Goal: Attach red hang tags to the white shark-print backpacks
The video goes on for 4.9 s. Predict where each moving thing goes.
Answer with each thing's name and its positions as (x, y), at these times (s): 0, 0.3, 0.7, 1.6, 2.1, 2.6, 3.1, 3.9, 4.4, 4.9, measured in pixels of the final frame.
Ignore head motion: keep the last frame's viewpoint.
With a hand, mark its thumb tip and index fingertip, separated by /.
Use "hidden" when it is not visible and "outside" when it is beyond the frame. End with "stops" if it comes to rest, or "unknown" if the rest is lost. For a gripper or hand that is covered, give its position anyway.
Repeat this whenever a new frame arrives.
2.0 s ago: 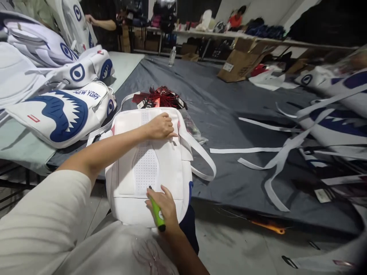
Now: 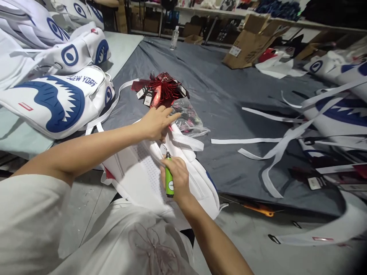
white shark-print backpack: (158, 176) (158, 170) (160, 167) (156, 172) (157, 168) (154, 165) (150, 163) stops
green marker pen: (169, 177) (188, 154) (179, 137) (168, 141) (169, 140) (185, 149) (168, 150) stops
left hand: (164, 139)/(181, 114) (161, 144)/(181, 116) (162, 138)/(178, 117) (149, 143)/(162, 113) (151, 138)/(162, 112) (152, 136)/(160, 111) (152, 136)/(158, 111) stops
right hand: (163, 166)/(160, 162) (176, 148)/(185, 138) (174, 143)/(178, 126) (165, 145)/(169, 127) (167, 143)/(168, 127) (176, 145)/(177, 139) (164, 151)/(158, 145) (163, 150)/(154, 146) (164, 151)/(155, 146) (160, 149)/(156, 144)

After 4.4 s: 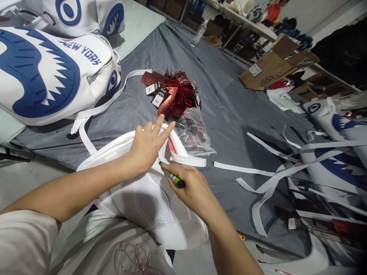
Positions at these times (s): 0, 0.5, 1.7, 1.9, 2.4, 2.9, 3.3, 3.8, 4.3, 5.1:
white shark-print backpack: (146, 189) (147, 190) (148, 193) (151, 193) (143, 220) (143, 212) (144, 202) (150, 191) (150, 187) (156, 177)
green marker pen: (171, 175) (173, 174) (170, 173) (167, 172) (142, 207) (149, 138) (147, 128) (153, 124) (153, 121) (150, 117)
left hand: (158, 148)/(173, 123) (157, 147)/(173, 123) (157, 148)/(173, 124) (157, 146)/(175, 122) (132, 161)/(157, 117) (127, 165)/(128, 110) (132, 160)/(131, 113) (131, 146)/(141, 117) (133, 143)/(142, 116) (136, 139)/(135, 121)
right hand: (170, 176)/(160, 167) (166, 173)/(161, 164) (164, 168)/(161, 164) (161, 169)/(158, 165) (136, 214)/(128, 200) (135, 160)/(135, 135) (135, 151)/(137, 127) (142, 145)/(144, 125) (138, 144)/(144, 122) (140, 137)/(142, 122)

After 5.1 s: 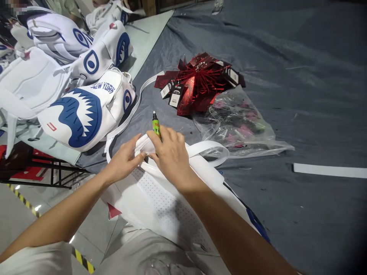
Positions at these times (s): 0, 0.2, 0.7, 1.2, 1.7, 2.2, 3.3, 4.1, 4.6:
white shark-print backpack: (175, 195) (179, 199) (181, 200) (174, 201) (172, 198) (169, 197) (165, 201) (164, 204) (164, 205)
green marker pen: (156, 126) (155, 126) (158, 124) (160, 128) (160, 126) (163, 129) (168, 166) (161, 167) (164, 166)
left hand: (145, 152)/(144, 134) (147, 154)/(147, 139) (140, 163)/(149, 155) (146, 153)/(144, 142) (152, 155)/(145, 128) (150, 153)/(150, 135) (149, 154)/(149, 143) stops
right hand: (151, 149)/(148, 133) (151, 148)/(148, 133) (152, 148)/(150, 133) (152, 149)/(150, 132) (154, 149)/(152, 132) (161, 151)/(154, 132) (164, 168)/(161, 158) (160, 170)/(152, 159) (160, 170)/(153, 159)

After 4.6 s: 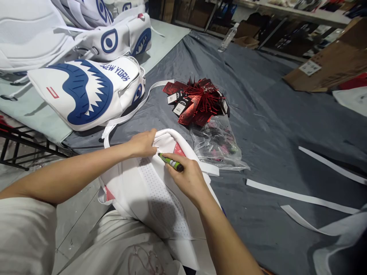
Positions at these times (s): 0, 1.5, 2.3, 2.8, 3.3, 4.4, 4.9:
white shark-print backpack: (161, 195) (161, 193) (154, 188) (155, 190) (158, 190) (161, 234) (157, 230)
green marker pen: (171, 162) (168, 161) (171, 160) (219, 163) hidden (258, 269) (224, 208)
small black and red card: hidden hidden hidden hidden hidden (208, 218) (197, 175)
left hand: (156, 149)/(155, 139) (156, 149)/(155, 138) (156, 147)/(154, 138) (157, 147)/(153, 139) (158, 146)/(155, 137) (201, 216)/(190, 205) (153, 181)/(152, 163)
right hand: (167, 164)/(161, 154) (166, 164)/(160, 154) (165, 163)/(163, 155) (221, 165)/(222, 156) unknown

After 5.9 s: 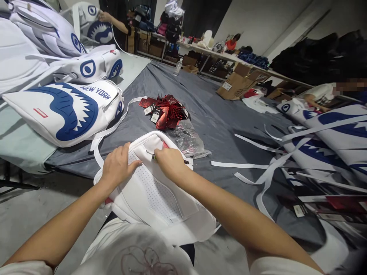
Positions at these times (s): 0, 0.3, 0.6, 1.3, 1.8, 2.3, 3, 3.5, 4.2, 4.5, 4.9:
white shark-print backpack: (155, 187) (158, 189) (159, 184) (193, 203) (233, 164) (254, 144) (255, 148) stops
green marker pen: (155, 157) (147, 148) (202, 164) (277, 258) hidden hidden (220, 184) (209, 188) (216, 194) (204, 191) (196, 181)
white shark-print backpack: hidden hidden hidden (112, 51) (112, 51) (111, 54) (135, 72) (213, 209) hidden hidden (275, 197)
left hand: (140, 161)/(129, 145) (139, 159)/(129, 144) (139, 159)/(130, 146) (189, 162)/(177, 148) (225, 118)/(232, 102) (133, 103)/(130, 94) (127, 94)/(120, 87) (171, 252)/(180, 230) (219, 180)/(209, 160) (201, 191)/(190, 175) (193, 146)/(179, 130)
right hand: (157, 154)/(155, 155) (147, 149)/(145, 149) (171, 165)/(169, 167) (263, 244)/(255, 236) unknown

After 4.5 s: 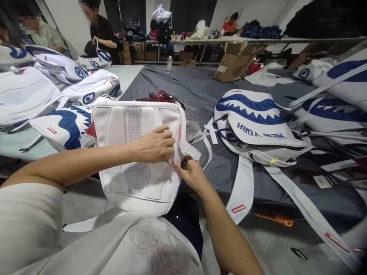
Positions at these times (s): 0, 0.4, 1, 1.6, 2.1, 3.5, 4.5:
green marker pen: (184, 163) (178, 157) (189, 159) (183, 164) (183, 159) (182, 156) (178, 190)
white shark-print backpack: (139, 155) (136, 114) (144, 121) (149, 124) (148, 125) (152, 118) (131, 155)
left hand: (174, 160)/(166, 149) (163, 125)/(155, 116) (162, 149)/(158, 148) (160, 152)/(160, 152) (160, 157)/(160, 152) (164, 149)/(164, 150) (161, 136)/(147, 134)
right hand: (174, 163)/(177, 163) (170, 157)/(172, 154) (189, 152)/(186, 148) (174, 157)/(175, 154) (171, 150)/(171, 155) (173, 146)/(172, 153) (170, 171)/(171, 163)

